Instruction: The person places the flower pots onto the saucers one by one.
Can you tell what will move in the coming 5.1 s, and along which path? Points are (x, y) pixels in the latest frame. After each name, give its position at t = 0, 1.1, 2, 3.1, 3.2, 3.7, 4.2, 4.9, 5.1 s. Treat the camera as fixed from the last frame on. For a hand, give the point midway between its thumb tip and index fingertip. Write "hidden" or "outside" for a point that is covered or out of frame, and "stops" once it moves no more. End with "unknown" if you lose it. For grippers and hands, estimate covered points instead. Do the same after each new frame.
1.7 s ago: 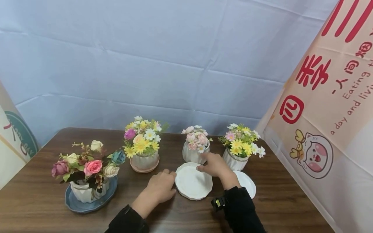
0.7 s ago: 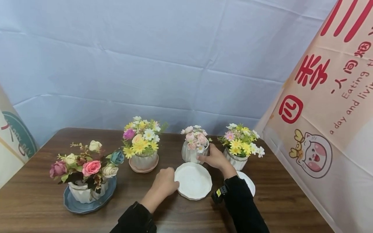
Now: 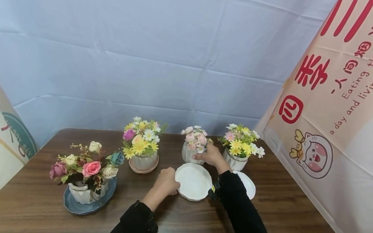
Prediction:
scalloped cream saucer: (193, 182) (193, 180) (173, 185) (170, 188) stops
left hand: (181, 183) (179, 179) (159, 178) stops

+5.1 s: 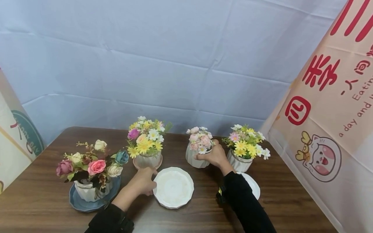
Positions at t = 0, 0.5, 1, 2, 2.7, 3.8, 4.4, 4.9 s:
white pot of pale pink flowers: (199, 147) (199, 147) (201, 144) (195, 151) (186, 160) (174, 175) stops
right hand: (209, 147) (208, 147) (209, 145) (204, 151) (195, 159) (184, 175) (183, 178) (181, 179)

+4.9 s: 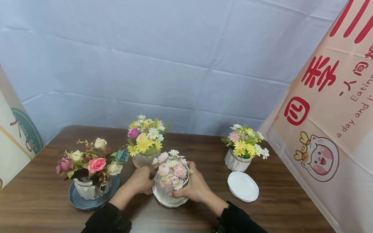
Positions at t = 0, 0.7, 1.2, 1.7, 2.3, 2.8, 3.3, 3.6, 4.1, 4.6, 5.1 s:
scalloped cream saucer: (171, 192) (171, 192) (171, 192) (173, 189) (182, 180) (185, 174) (187, 168) (188, 165) (190, 162) stops
white pot of pale pink flowers: (172, 176) (172, 176) (172, 176) (173, 174) (182, 165) (185, 159) (187, 154) (189, 150) (190, 147) stops
left hand: (159, 179) (159, 178) (159, 178) (160, 173) (168, 171) (171, 167) (175, 163) (176, 160) (178, 158) stops
right hand: (181, 178) (182, 177) (182, 178) (184, 176) (192, 167) (196, 159) (199, 153) (200, 150) stops

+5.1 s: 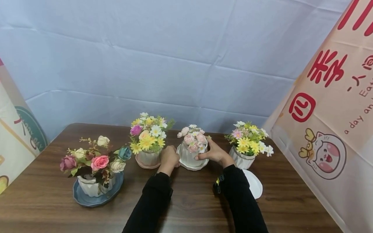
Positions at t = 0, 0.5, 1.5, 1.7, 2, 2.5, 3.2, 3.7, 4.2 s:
left hand: (181, 154) (181, 155) (185, 159) (186, 161) (187, 167) (186, 171) (198, 181) (211, 185) (220, 188)
right hand: (203, 145) (204, 146) (206, 149) (208, 151) (212, 157) (211, 161) (222, 166) (232, 169) (242, 169)

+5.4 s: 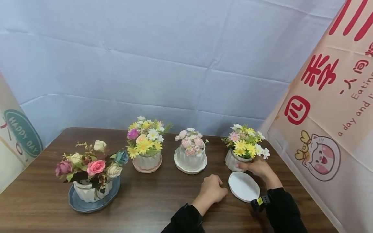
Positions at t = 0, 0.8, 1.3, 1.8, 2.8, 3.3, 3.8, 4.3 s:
small white saucer: (244, 186) (244, 187) (244, 187) (244, 187) (241, 186) (230, 187) (222, 189) (216, 194)
left hand: (228, 187) (231, 182) (234, 189) (235, 188) (230, 184) (218, 184) (209, 186) (203, 188)

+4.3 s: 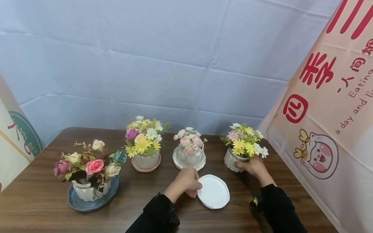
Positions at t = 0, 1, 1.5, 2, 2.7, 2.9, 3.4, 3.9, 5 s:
white pot of yellow daisies: (241, 148) (241, 148) (241, 148) (245, 143) (240, 148) (238, 152) (231, 160) (224, 169) (217, 177)
right hand: (245, 158) (246, 160) (246, 157) (247, 151) (243, 157) (241, 158) (233, 167) (225, 178) (218, 190)

